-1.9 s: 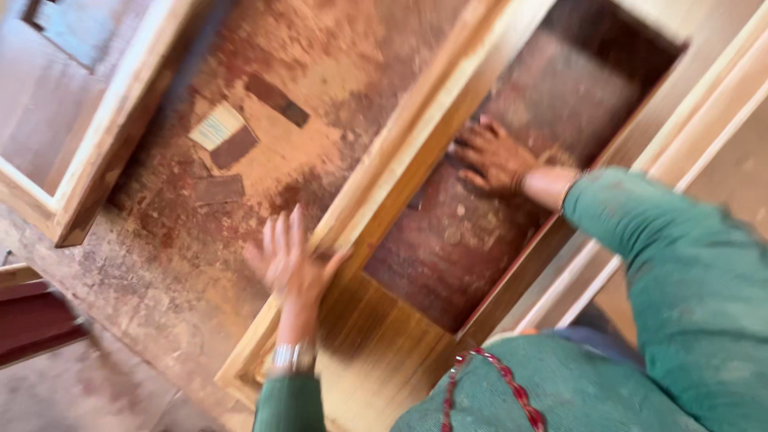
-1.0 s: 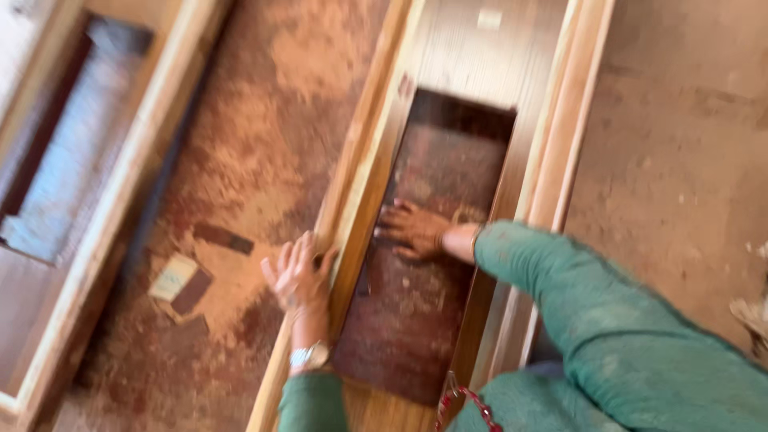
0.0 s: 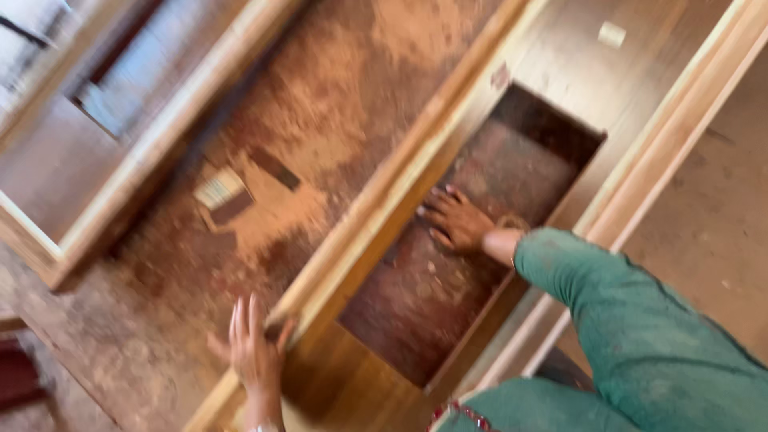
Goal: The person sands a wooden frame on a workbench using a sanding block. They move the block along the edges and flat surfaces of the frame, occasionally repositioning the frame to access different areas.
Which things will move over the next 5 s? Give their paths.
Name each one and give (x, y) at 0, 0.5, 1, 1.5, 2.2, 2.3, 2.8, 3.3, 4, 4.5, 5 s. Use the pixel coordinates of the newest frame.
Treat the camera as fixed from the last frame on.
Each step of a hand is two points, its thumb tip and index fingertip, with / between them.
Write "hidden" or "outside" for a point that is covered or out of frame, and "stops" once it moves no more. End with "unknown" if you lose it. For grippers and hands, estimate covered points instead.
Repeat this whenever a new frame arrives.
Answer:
small brown sandpaper block: (274, 331) (289, 313) (386, 181) (393, 167) (401, 155) (373, 196) (386, 163) (388, 156) (392, 146) (354, 204) (316, 262)
left hand: (295, 315)/(256, 291) (311, 305)/(274, 280) (401, 186)/(377, 154) (403, 169)/(389, 143) (413, 161)/(391, 129) (391, 195)/(363, 165) (395, 154)/(371, 134) (375, 180)/(354, 161) (395, 150)/(371, 135) (377, 181)/(360, 164) (330, 252)/(311, 229)
right hand: (434, 236)/(422, 213) (443, 232)/(422, 209) (445, 224)/(424, 207) (445, 227)/(425, 210) (447, 217)/(432, 201) (450, 222)/(433, 205) (446, 222)/(429, 205) (451, 220)/(433, 204) (444, 215)/(429, 202) (454, 223)/(438, 210) (455, 219)/(439, 205)

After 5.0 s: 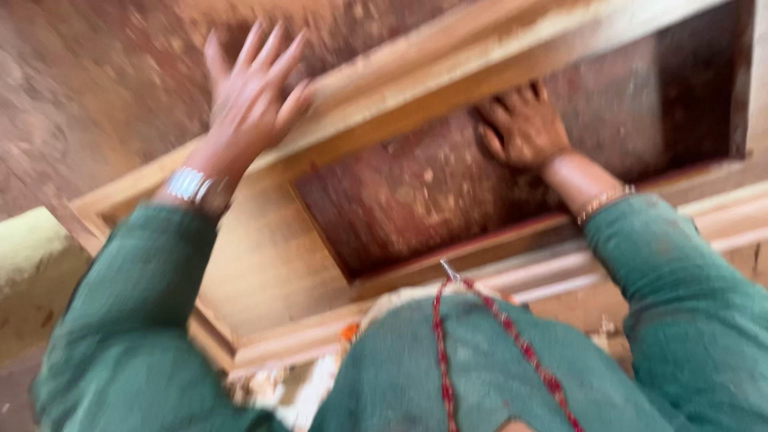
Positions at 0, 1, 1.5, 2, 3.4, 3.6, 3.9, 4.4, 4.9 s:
small brown sandpaper block: (292, 89) (448, 3) outside outside (457, 46) (353, 103) outside outside (453, 50)
left hand: (317, 87)/(302, 32) (465, 28)/outside outside outside (463, 59)/outside (389, 83)/(378, 27) outside outside (470, 54)/outside
right hand: (489, 121)/(483, 91) (481, 125)/(477, 86) (483, 130)/(479, 95) (475, 127)/(471, 93) (475, 131)/(465, 97) (478, 128)/(470, 94) (479, 122)/(475, 83) (474, 119)/(469, 88) (478, 127)/(474, 96)

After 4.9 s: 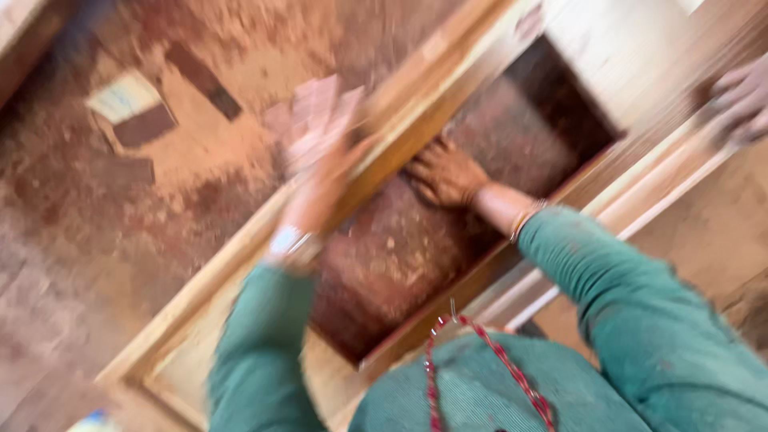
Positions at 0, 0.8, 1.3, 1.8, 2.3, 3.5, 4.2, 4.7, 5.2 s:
small brown sandpaper block: (358, 136) (375, 102) (313, 152) (244, 226) (239, 240) outside outside outside hidden
left hand: (372, 134)/(351, 84) (382, 126)/(351, 72) (335, 161)/(288, 117) (275, 223)/(239, 181) (273, 223)/(223, 186) (274, 146)/(252, 156) (259, 143)/(247, 149) (264, 130)/(253, 147) (263, 125)/(251, 138)
right hand: (416, 179)/(402, 158) (421, 167)/(406, 142) (421, 167)/(406, 147) (427, 161)/(417, 140) (421, 166)/(406, 140) outside outside outside (397, 41)/outside

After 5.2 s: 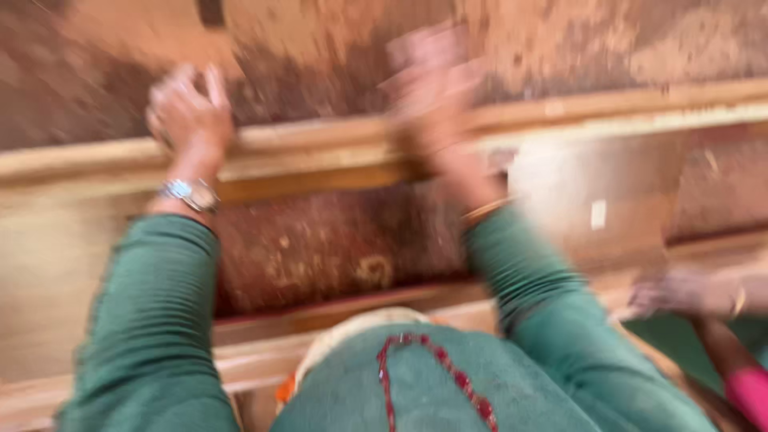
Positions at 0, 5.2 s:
left hand: (222, 71)/(201, 72) (251, 81)/(235, 78)
right hand: (389, 103)/(409, 48) (370, 92)/(378, 74)

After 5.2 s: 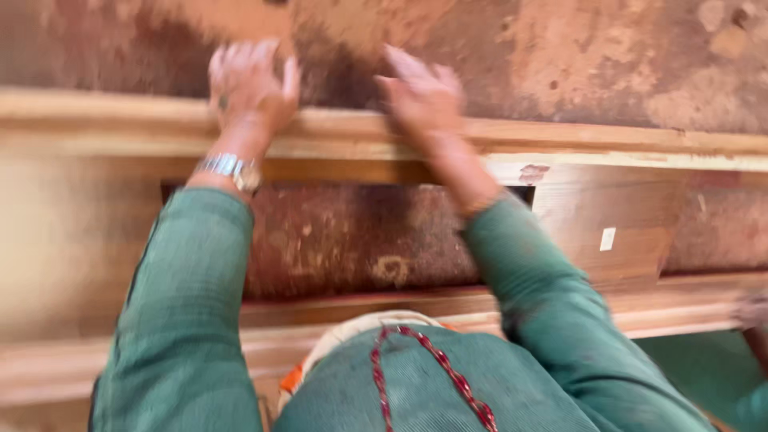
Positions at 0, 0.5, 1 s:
left hand: (291, 45)/(273, 40) (282, 52)/(268, 41) (281, 55)/(266, 56)
right hand: (409, 76)/(418, 59) (412, 68)/(428, 38) (427, 82)/(450, 43)

